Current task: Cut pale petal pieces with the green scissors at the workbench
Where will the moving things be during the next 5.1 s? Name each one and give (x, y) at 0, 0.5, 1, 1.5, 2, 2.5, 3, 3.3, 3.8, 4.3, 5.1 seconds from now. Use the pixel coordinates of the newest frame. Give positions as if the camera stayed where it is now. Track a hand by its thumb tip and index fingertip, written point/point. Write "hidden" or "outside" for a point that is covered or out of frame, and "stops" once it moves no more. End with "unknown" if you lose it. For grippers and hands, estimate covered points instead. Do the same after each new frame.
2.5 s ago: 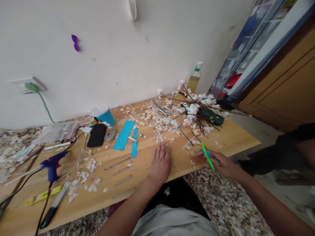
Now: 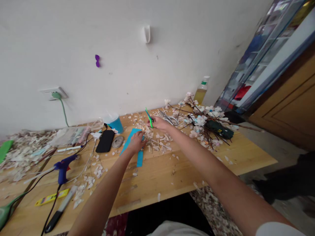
green and blue scissors: (150, 119) (155, 140) (165, 137) (171, 146) (173, 147) (179, 153) (175, 151) (162, 128) (166, 128) (157, 133) (169, 126)
left hand: (147, 140)/(146, 133) (151, 149)/(152, 143) (107, 133)/(105, 131) (115, 136)/(103, 136) (113, 137)/(103, 137) (119, 151)/(118, 144) (121, 151)/(122, 147) (144, 138)/(145, 136) (152, 139)/(153, 139) (152, 139)/(153, 136) (143, 131)/(144, 130)
right hand: (151, 127)/(149, 124) (160, 142)/(159, 141) (167, 143)/(166, 138) (170, 153)/(169, 147) (170, 154)/(172, 151) (174, 157)/(175, 152) (171, 154)/(170, 153) (160, 133)/(159, 131) (160, 132)/(162, 128) (158, 136)/(157, 133) (165, 128)/(167, 125)

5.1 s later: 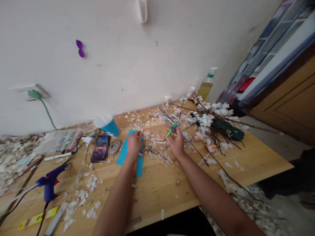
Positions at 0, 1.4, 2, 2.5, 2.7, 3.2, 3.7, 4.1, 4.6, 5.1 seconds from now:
green and blue scissors: (172, 129) (163, 134) stops
right hand: (168, 132)/(170, 127) (163, 138)/(164, 137) (163, 140)/(163, 138) (162, 140)/(162, 139) (163, 140)/(162, 139) (162, 140)/(162, 139) (163, 139)/(162, 136) (163, 139)/(162, 136) (162, 139)/(161, 137) (159, 139)/(159, 137)

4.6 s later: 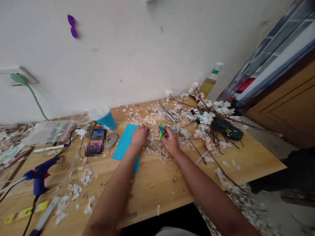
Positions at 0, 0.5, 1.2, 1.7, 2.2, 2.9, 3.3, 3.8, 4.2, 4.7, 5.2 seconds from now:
green and blue scissors: (161, 130) (160, 130) (159, 130) (164, 128) (163, 130) (162, 159) (167, 158) (164, 159) (163, 160) outside (161, 168)
small pale petal piece: hidden hidden hidden hidden (142, 131) (156, 163) (156, 167) (156, 163) (156, 164) (152, 160) (146, 162)
left hand: (148, 132)/(150, 132) (152, 131)/(152, 131) (137, 132)/(139, 129) (138, 120)/(138, 118) (143, 132)/(145, 131) (159, 166)/(159, 166) (156, 166)/(156, 167) (156, 162)/(155, 162) (158, 164)/(156, 163) (154, 164)/(152, 158) (152, 165)/(150, 159)
right hand: (161, 135)/(160, 132) (158, 134)/(157, 133) (161, 135)/(159, 130) (161, 132)/(161, 129) (163, 132)/(160, 129) (164, 164)/(162, 163) (161, 165)/(161, 161) (157, 165)/(158, 159) (159, 167)/(158, 163) (192, 232)/(185, 231) (166, 178)/(168, 177)

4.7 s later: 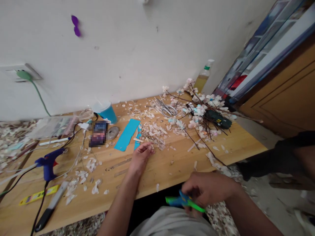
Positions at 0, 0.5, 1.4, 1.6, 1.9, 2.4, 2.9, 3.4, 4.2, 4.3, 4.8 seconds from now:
green and blue scissors: (186, 203) (158, 153) (158, 153) (158, 153) (157, 153) (166, 151) (160, 148) (154, 150) stops
small pale petal piece: (151, 146) (146, 147) (146, 147) (145, 145) (145, 147) (145, 146) (144, 146) (142, 145) (145, 151) stops
left hand: (152, 148)/(150, 144) (151, 149)/(149, 145) (149, 148)/(147, 145) (149, 148)/(147, 144) (149, 148)/(147, 145) (148, 147)/(145, 144) (145, 145)/(143, 143) (146, 147)/(141, 142) (148, 148)/(147, 146) stops
right hand: (184, 196)/(179, 196) (163, 161)/(166, 160) (162, 161)/(164, 160) (160, 160)/(163, 160) (160, 160)/(162, 160) (164, 155)/(163, 152) (163, 154)/(162, 144) (158, 157)/(158, 150) stops

